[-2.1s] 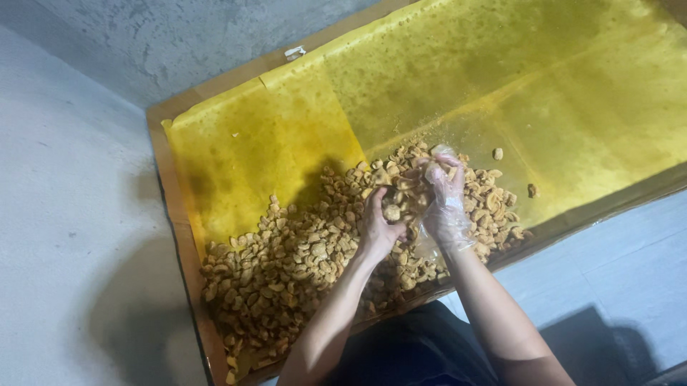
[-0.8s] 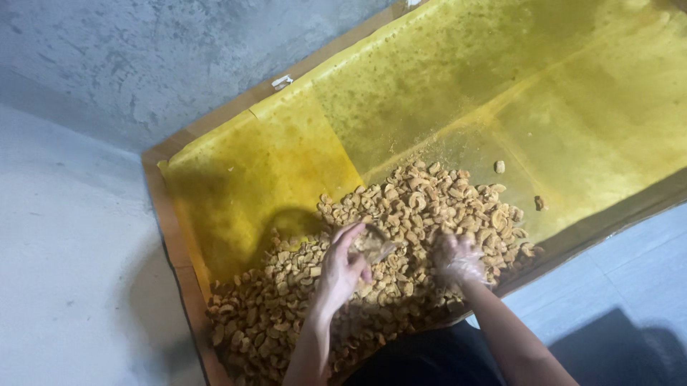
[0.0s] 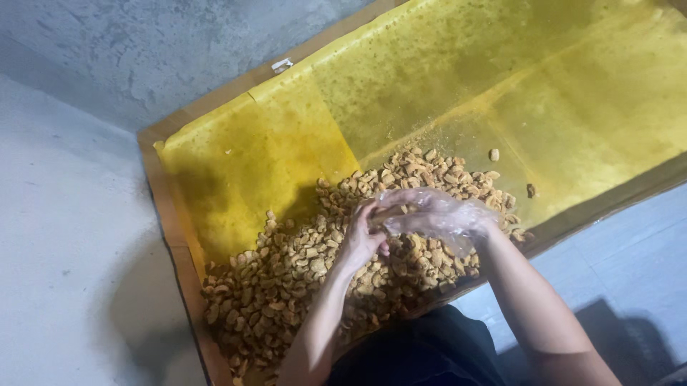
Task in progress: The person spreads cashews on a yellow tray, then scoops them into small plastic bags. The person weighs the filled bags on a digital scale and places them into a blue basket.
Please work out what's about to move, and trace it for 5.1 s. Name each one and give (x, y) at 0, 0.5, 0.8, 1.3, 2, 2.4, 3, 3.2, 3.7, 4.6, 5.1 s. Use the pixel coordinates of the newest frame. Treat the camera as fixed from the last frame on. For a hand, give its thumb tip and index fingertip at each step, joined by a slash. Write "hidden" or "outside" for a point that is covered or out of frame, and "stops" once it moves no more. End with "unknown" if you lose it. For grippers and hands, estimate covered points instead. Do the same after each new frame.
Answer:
clear plastic bag of cashews: (386, 223) (389, 221) (390, 220) (386, 212) (390, 238) (546, 357) outside outside outside outside outside
left hand: (384, 234)/(379, 202) (377, 231)/(377, 202) (379, 229)/(381, 201) (375, 227)/(376, 199) (374, 243)/(387, 216) (522, 344)/(554, 336) outside outside outside outside outside
right hand: (398, 227)/(384, 208) (397, 183)/(397, 183) (401, 176)/(396, 172) (446, 185)/(454, 193) (437, 237)/(439, 227) (569, 355)/(570, 342) outside outside outside outside outside

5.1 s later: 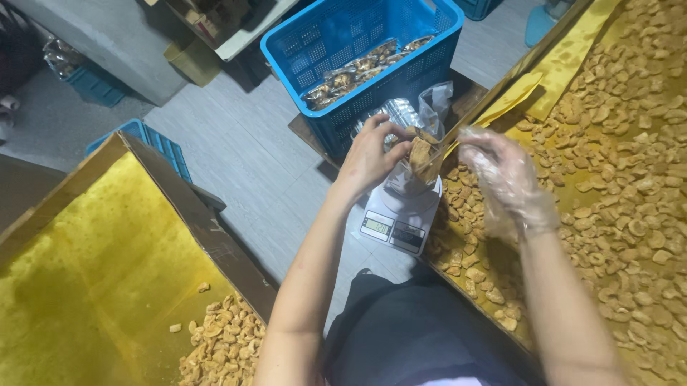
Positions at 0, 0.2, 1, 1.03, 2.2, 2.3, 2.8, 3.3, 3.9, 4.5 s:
clear plastic bag of cashews: (419, 161) (415, 166) (412, 159) (412, 159) (416, 206) (416, 229) (402, 256) (403, 258) (407, 258) (406, 217)
left hand: (404, 148)/(401, 139) (393, 158)/(393, 141) (356, 158)/(371, 134) (349, 157)/(364, 133) (407, 148)/(394, 152) (408, 168)/(395, 172) (394, 195)/(382, 196) (397, 194)/(396, 181) (376, 214)/(363, 205) (384, 169)/(393, 171)
right hand: (462, 158)/(456, 141) (419, 149)/(407, 144) (395, 252)/(384, 253) (385, 260)/(372, 263) (443, 154)/(428, 148) (424, 173)/(410, 169) (403, 199)/(393, 189) (418, 194)/(409, 190) (429, 200)/(424, 199) (415, 159)/(406, 156)

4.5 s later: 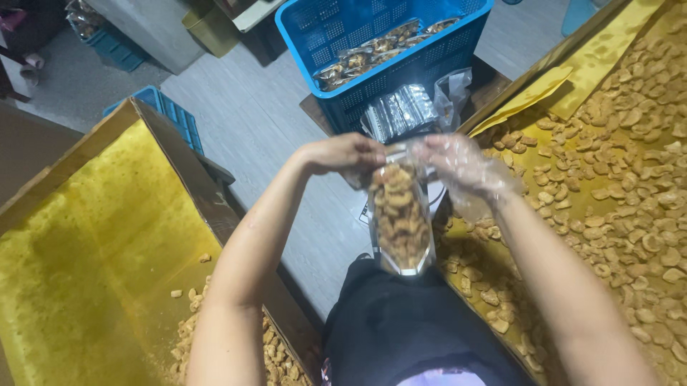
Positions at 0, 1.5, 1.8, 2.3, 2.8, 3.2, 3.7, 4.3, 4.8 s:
clear plastic bag of cashews: (399, 211) (422, 31) (433, 51) (422, 18) (422, 18) (422, 18) (422, 18) hidden hidden
empty clear plastic bag: hidden hidden hidden hidden hidden (371, 143) (323, 149) (206, 249) (199, 384)
left hand: (383, 160)/(393, 162) (426, 20)/(434, 5) (437, 42)/(439, 28) (400, 24)/(392, 41) (375, 142)/(363, 134) (372, 146)/(371, 149) (322, 152)/(326, 151) (238, 260)/(236, 254) (234, 373)/(229, 373)
right hand: (415, 153)/(407, 148) (446, 13)/(453, 12) (441, 18)/(449, 14) (460, 38)/(466, 39) (434, 103)/(439, 97) (429, 122)/(431, 117) (356, 130)/(357, 129) (201, 264)/(221, 263) outside

